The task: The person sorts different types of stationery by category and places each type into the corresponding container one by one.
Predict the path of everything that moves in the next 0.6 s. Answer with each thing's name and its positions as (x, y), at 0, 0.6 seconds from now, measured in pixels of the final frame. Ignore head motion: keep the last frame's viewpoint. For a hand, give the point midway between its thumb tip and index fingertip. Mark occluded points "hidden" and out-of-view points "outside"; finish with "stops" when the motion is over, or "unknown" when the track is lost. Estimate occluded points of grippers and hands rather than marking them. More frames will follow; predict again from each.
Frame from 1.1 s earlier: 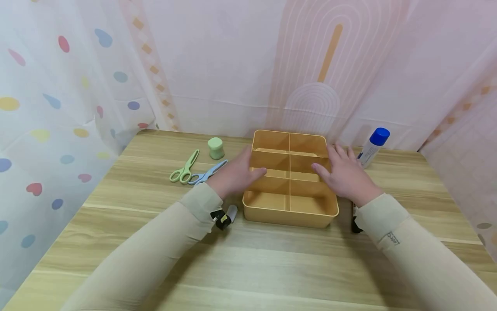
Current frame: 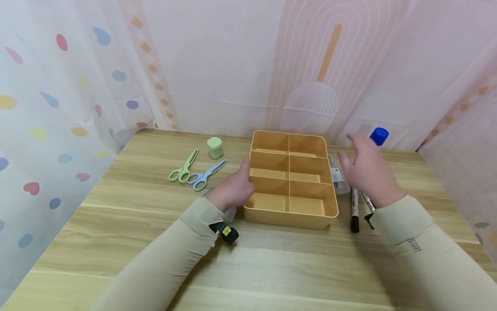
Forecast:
blue-capped glue stick: (376, 142) (367, 149)
right hand: (330, 142) (355, 124)

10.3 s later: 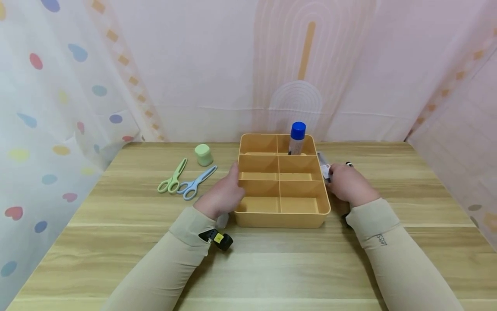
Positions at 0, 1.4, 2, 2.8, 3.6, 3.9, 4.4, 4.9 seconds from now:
clear plastic stationery case: (325, 170) (332, 164) (339, 151) (341, 137) (318, 151) (313, 158) (311, 165) (307, 171)
right hand: (316, 180) (326, 173) (333, 159) (340, 148) (323, 161) (318, 166) (313, 172) (310, 175)

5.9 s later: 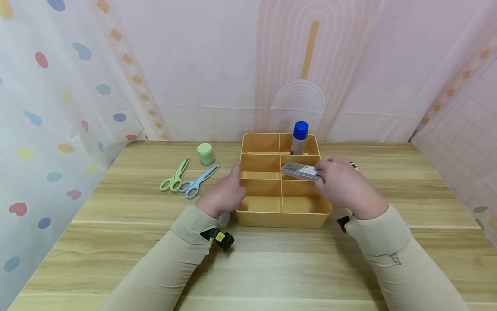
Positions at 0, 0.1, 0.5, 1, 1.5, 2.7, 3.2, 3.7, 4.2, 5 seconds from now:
right hand: (305, 175) (305, 175) (304, 173) (304, 172) (302, 173) (303, 172) (315, 164) (335, 160) (341, 174) (342, 190)

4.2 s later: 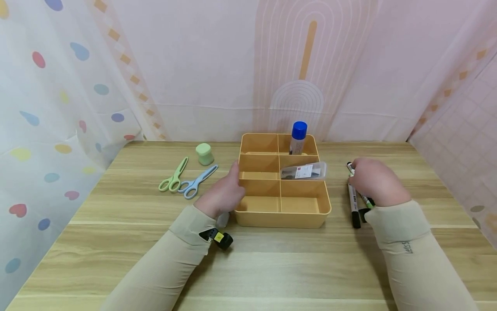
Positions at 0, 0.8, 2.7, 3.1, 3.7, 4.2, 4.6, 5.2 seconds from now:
black and white marker: (353, 203) (353, 203) hidden (349, 203) (347, 184) (346, 169) (348, 153) (340, 154)
right hand: (340, 174) (341, 190) unknown

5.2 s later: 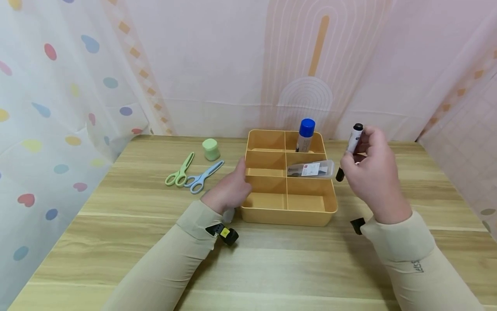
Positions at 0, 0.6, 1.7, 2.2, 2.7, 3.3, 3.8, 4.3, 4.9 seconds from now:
black and white marker: (349, 152) (338, 156) (320, 170) (310, 179) (306, 184) (304, 186) stops
right hand: (340, 143) (329, 149) (312, 156) (302, 165) (299, 172) (297, 174) (295, 174) (294, 176) (294, 182)

